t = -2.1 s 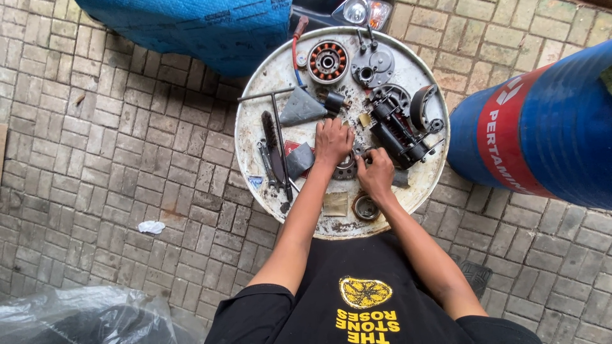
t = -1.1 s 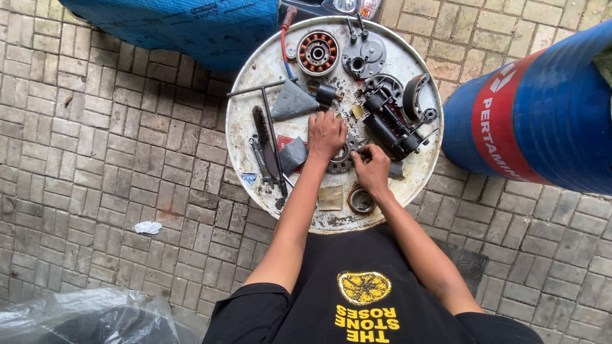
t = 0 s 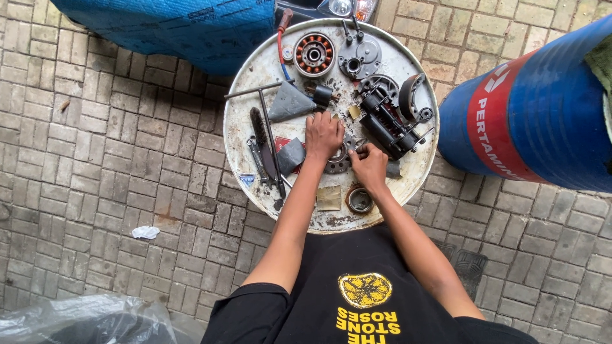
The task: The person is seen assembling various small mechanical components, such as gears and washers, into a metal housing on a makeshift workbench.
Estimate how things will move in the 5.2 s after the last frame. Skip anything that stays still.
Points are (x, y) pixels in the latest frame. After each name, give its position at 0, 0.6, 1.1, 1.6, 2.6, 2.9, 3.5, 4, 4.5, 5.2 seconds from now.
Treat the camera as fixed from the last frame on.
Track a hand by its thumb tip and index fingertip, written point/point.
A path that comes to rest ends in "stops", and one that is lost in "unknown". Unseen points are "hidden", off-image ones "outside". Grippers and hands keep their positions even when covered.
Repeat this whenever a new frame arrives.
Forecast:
right hand: (351, 153)/(356, 155) (350, 152)/(357, 154) (347, 155)/(354, 153) (348, 146)/(355, 151) (354, 140)/(353, 153) (353, 150)/(354, 153) stops

